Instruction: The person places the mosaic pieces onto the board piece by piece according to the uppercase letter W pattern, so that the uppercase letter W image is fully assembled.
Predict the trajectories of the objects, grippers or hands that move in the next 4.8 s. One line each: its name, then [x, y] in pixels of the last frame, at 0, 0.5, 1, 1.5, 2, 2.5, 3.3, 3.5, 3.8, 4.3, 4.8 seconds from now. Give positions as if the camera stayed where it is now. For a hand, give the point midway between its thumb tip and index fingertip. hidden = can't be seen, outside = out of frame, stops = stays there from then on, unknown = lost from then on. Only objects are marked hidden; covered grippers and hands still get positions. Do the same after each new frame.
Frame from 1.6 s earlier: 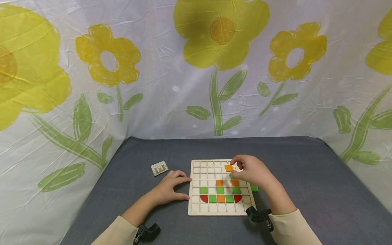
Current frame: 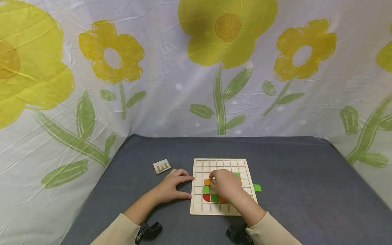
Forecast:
green square tile: [257, 188] [257, 188] [257, 188] [257, 188] [257, 188] [257, 188] [257, 188] [257, 188] [256, 183] [260, 174] [247, 166]
right hand: [206, 181] [206, 184] [207, 182] [205, 186] [204, 186] [218, 176] [252, 184] [254, 187] [253, 183] [257, 174] [243, 167]

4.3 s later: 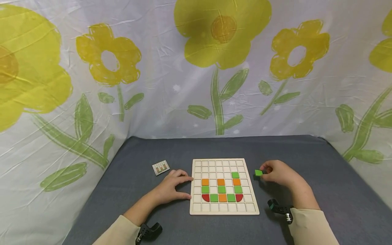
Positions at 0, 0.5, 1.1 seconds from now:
green square tile: [258, 173] [245, 166] [220, 166]
right hand: [255, 174] [241, 166] [217, 166]

